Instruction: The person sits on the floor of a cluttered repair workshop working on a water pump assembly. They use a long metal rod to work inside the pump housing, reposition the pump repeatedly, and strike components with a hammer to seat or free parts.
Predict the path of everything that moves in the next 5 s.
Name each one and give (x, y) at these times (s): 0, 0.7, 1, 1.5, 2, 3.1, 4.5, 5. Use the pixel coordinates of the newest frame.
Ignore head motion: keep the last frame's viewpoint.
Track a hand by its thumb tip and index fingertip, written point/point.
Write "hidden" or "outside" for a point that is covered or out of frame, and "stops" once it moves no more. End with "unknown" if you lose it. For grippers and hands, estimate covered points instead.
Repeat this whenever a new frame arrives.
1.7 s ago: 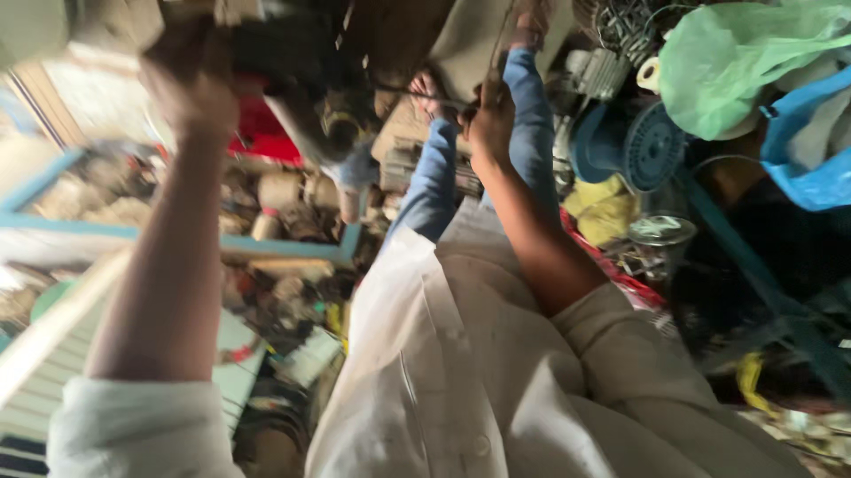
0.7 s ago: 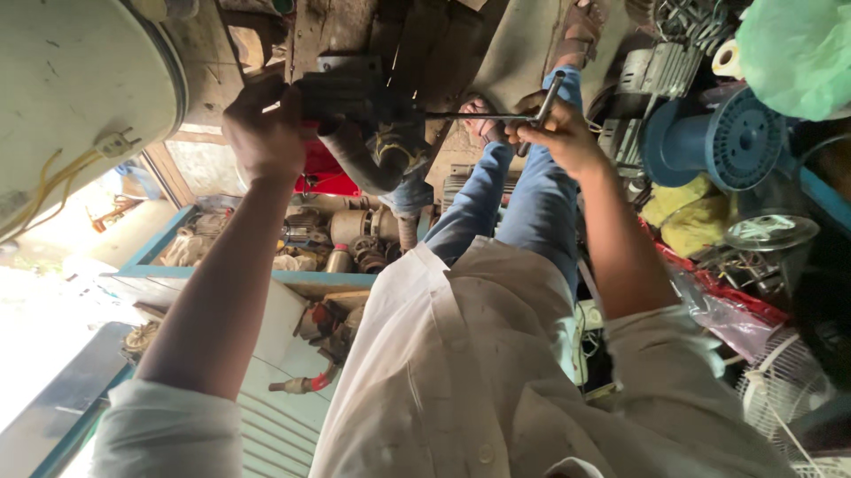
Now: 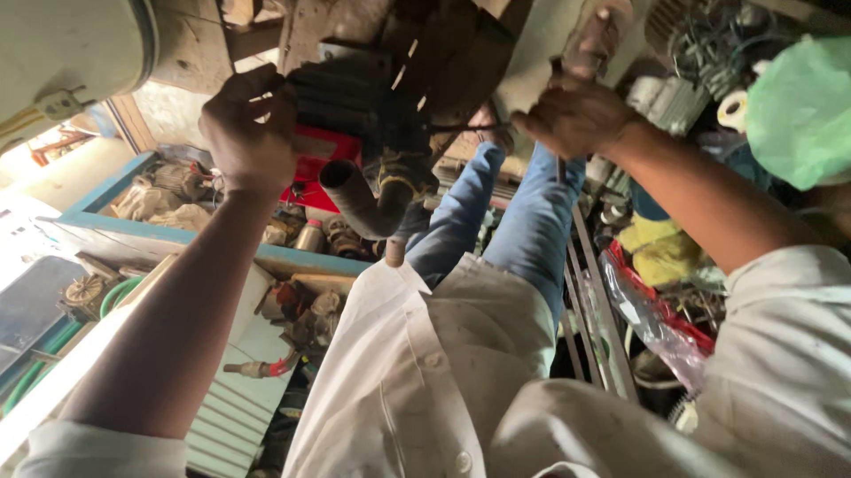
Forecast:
blue water pump with red terminal box: (352, 133) (357, 129) (356, 129) (366, 120) (405, 102) (375, 104) (380, 85) (368, 110)
metal T-handle socket wrench: (489, 127) (510, 143) (503, 145) (502, 135) (591, 69) (430, 52) outside (447, 1)
left hand: (281, 91)/(272, 72) (294, 76)/(283, 68) (289, 76)/(283, 68) (301, 60)/(290, 53) outside (459, 44)/(463, 34) (440, 31)/(459, 16) (470, 188)/(482, 168)
right hand: (532, 143)/(513, 123) (556, 148)/(556, 114) (543, 154)/(545, 130) (539, 176)/(521, 167) (527, 124)/(524, 91) (450, 138)/(449, 130) (472, 89)/(460, 69) (472, 108)/(475, 89)

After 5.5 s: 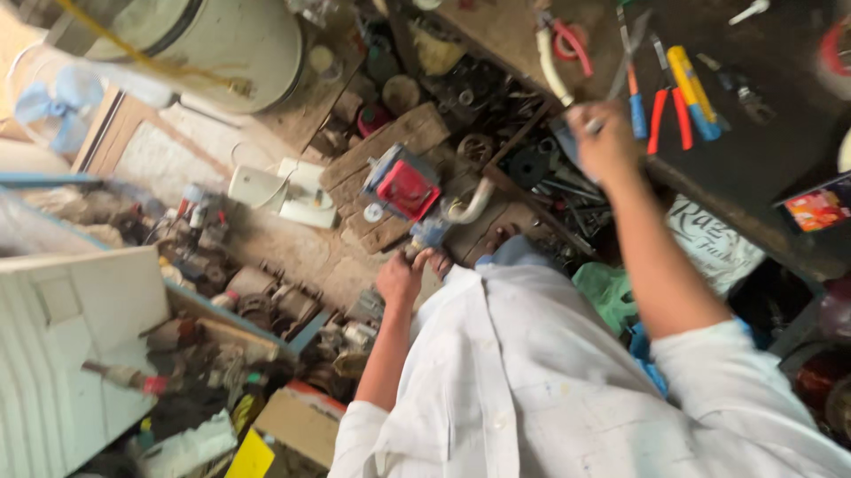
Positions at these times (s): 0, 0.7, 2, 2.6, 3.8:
blue water pump with red terminal box: (410, 194) (391, 191) (407, 188) (410, 189) (409, 199)
metal T-handle socket wrench: (618, 76) (624, 54) hidden hidden hidden
left hand: (431, 249)/(408, 260) (412, 247)/(393, 256) (388, 129)/(377, 145) (391, 132)/(381, 150) (389, 139)/(371, 157)
right hand: (570, 109)/(574, 115) (571, 126)/(581, 113) (435, 196)/(434, 184) (447, 195)/(444, 191) (439, 197)/(443, 179)

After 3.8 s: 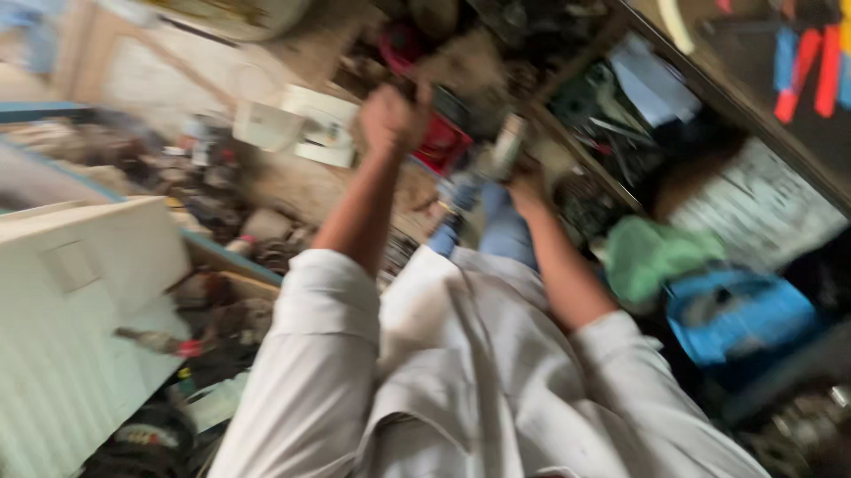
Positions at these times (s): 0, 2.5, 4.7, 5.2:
blue water pump with red terminal box: (452, 153) (443, 168) stops
right hand: (489, 152)/(495, 130) (461, 197)/(469, 203) (471, 199)/(480, 191) (466, 196)/(475, 196)

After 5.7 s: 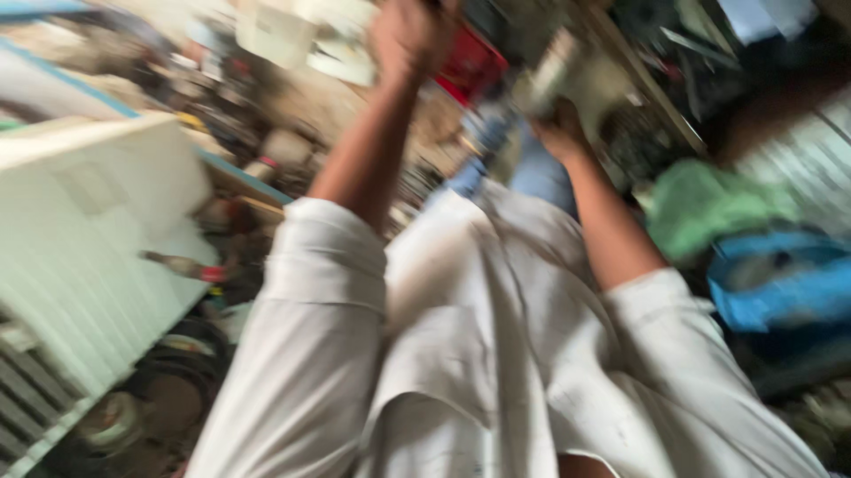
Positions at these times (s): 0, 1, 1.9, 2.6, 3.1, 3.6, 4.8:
right hand: (508, 100)/(519, 105) (503, 89)/(527, 61) (504, 90)/(535, 21) (500, 93)/(530, 36) (502, 84)/(522, 61) (501, 92)/(515, 74) (506, 89)/(534, 51)

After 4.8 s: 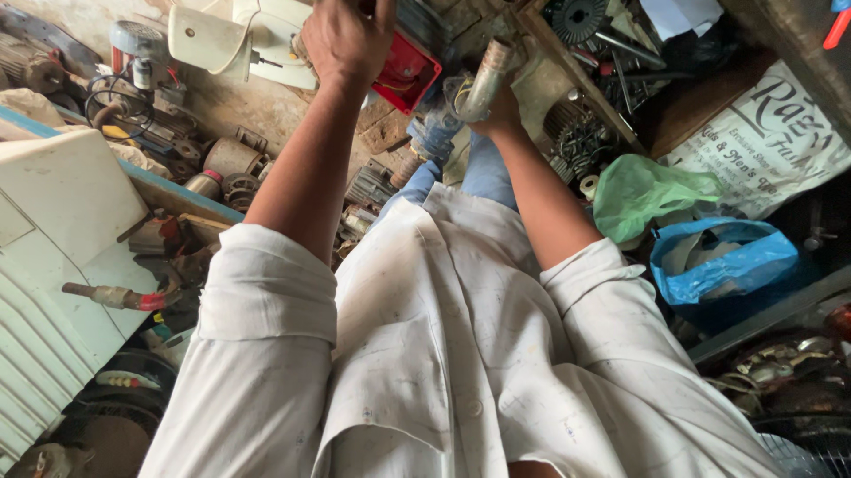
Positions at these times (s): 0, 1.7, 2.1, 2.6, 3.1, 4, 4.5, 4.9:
blue water pump with red terminal box: (416, 84) (417, 84) (413, 84) (415, 81) (422, 78) (423, 69) (384, 93) (364, 100)
left hand: outside/(370, 2) outside/(368, 3) outside/(371, 9) outside/(371, 3) outside (385, 163)/(417, 162) (305, 106)/(325, 116) (275, 77)/(295, 91)
right hand: (447, 91)/(471, 53) (446, 88)/(478, 55) (465, 99)/(473, 89) unknown

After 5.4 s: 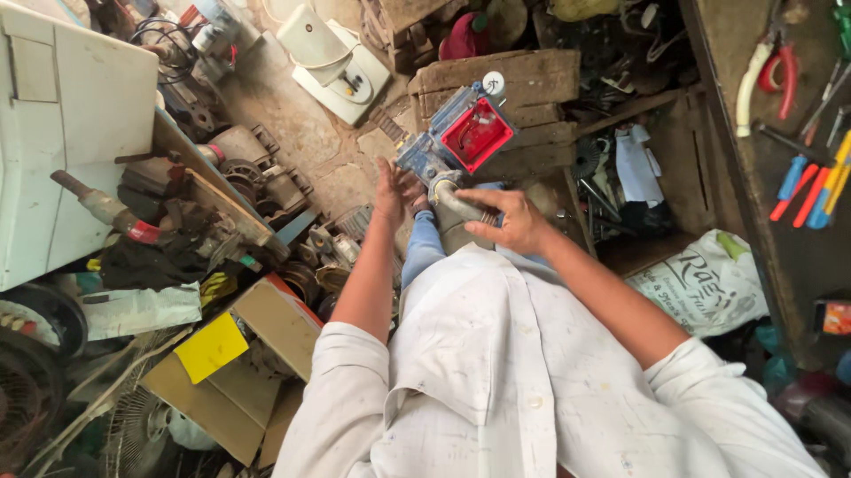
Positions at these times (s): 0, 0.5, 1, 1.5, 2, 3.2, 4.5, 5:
blue water pump with red terminal box: (459, 143) (460, 137) (450, 129) (447, 125) (465, 119) (510, 99) (478, 89) (470, 96)
wooden-handled hammer: hidden outside outside outside outside (341, 267) (407, 202) (377, 240)
left hand: (373, 145)/(404, 149) (384, 148)/(418, 143) (367, 147)/(410, 121) (357, 153)/(401, 117) (389, 135)/(418, 116) (494, 127)/(468, 100) (491, 118)/(451, 100) (484, 133)/(446, 110)
right hand: (468, 229)/(459, 195) (502, 220)/(498, 185) (713, 79)/(721, 55) outside outside (413, 215)/(371, 246) (475, 144)/(429, 175) (453, 187)/(410, 209)

